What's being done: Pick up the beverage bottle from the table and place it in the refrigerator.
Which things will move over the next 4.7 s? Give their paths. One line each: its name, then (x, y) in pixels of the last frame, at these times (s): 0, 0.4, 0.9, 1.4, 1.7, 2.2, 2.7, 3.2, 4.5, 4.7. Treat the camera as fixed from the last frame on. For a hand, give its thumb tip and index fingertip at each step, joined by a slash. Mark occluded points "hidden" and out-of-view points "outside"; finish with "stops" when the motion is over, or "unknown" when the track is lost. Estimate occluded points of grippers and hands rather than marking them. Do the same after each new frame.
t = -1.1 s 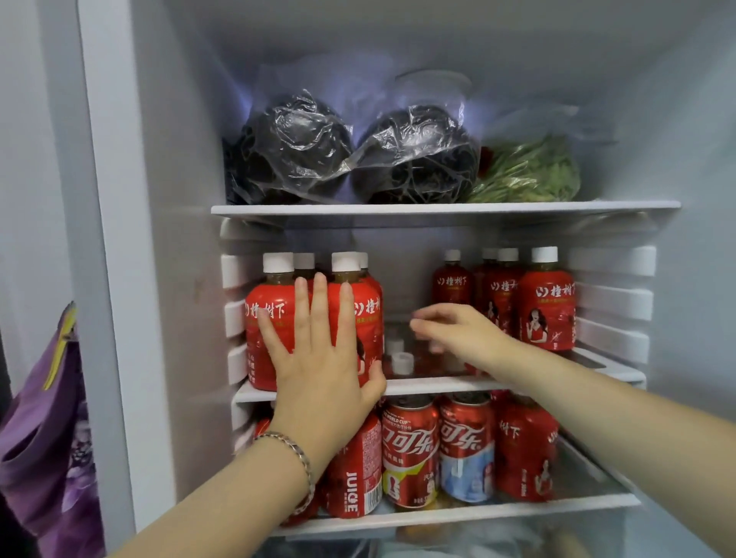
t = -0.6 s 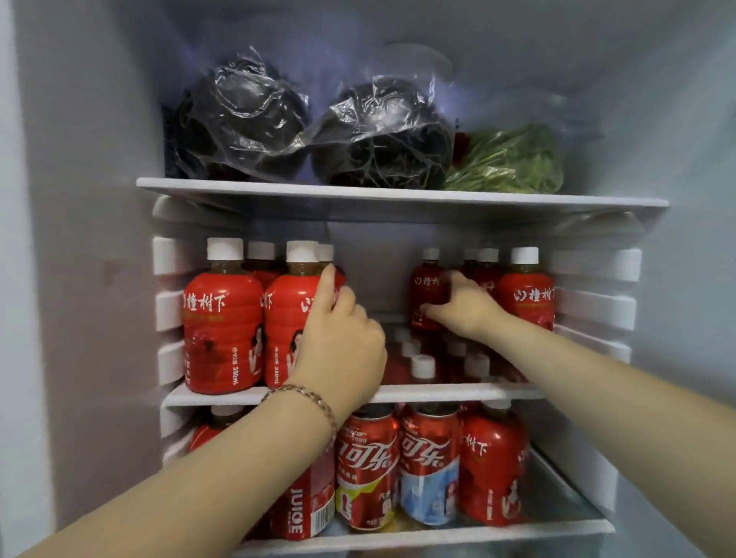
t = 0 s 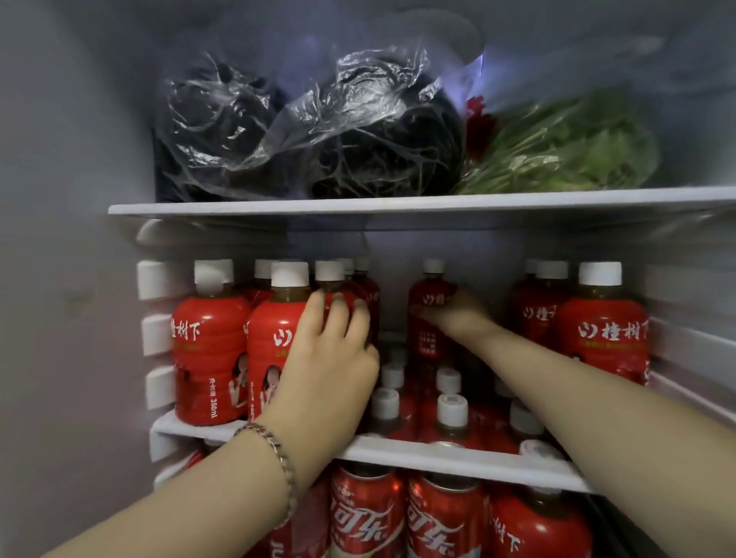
red beverage bottle with white cap: (432, 311) (394, 310) (386, 313) (386, 313) (386, 313) hidden hidden hidden hidden hidden
red beverage bottle with white cap: (546, 315) (546, 315) (532, 315) (515, 314) (411, 332) (381, 322) (376, 324) (376, 324) hidden hidden
red beverage bottle with white cap: (523, 304) (523, 304) (523, 304) (523, 304) (523, 304) (523, 304) (523, 304) (526, 309) (376, 339) (369, 338)
left hand: (342, 395)/(338, 366) (345, 374)/(339, 367) (339, 376)/(334, 362) (351, 364)/(345, 331) (332, 373)/(335, 328) (333, 373)/(332, 349) (334, 377)/(327, 358) (335, 374)/(330, 357) (329, 367)/(289, 291) (327, 367)/(290, 293)
right hand: (409, 312)/(433, 295) (394, 322)/(407, 309) (511, 274)/(518, 254) (489, 309)/(485, 256) (394, 310)/(443, 238) (375, 346)/(421, 288) (431, 295)/(444, 279) (513, 311)/(517, 286) (370, 375)/(396, 316) (350, 375)/(393, 322)

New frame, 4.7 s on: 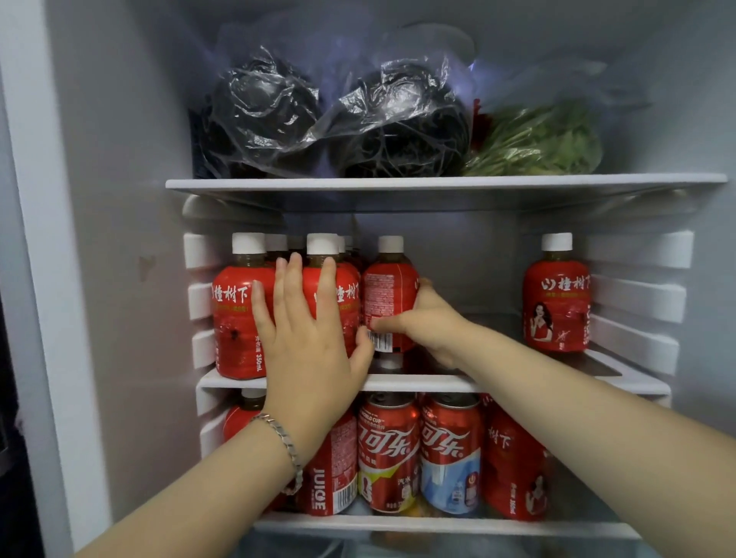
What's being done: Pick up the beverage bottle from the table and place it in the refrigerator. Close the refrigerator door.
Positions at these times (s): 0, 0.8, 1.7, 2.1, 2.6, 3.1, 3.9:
red beverage bottle with white cap: (557, 296) (521, 303) (392, 311) (392, 309) (404, 316) stops
left hand: (359, 321)/(322, 261) (363, 327)/(315, 260) (345, 322)/(298, 257) (340, 328)/(305, 272) (389, 488)/(355, 529) unknown
right hand: (366, 333)/(395, 289) (482, 294)/(537, 259) (356, 325)/(393, 264) (357, 349)/(395, 319) (465, 477)/(461, 483) unknown

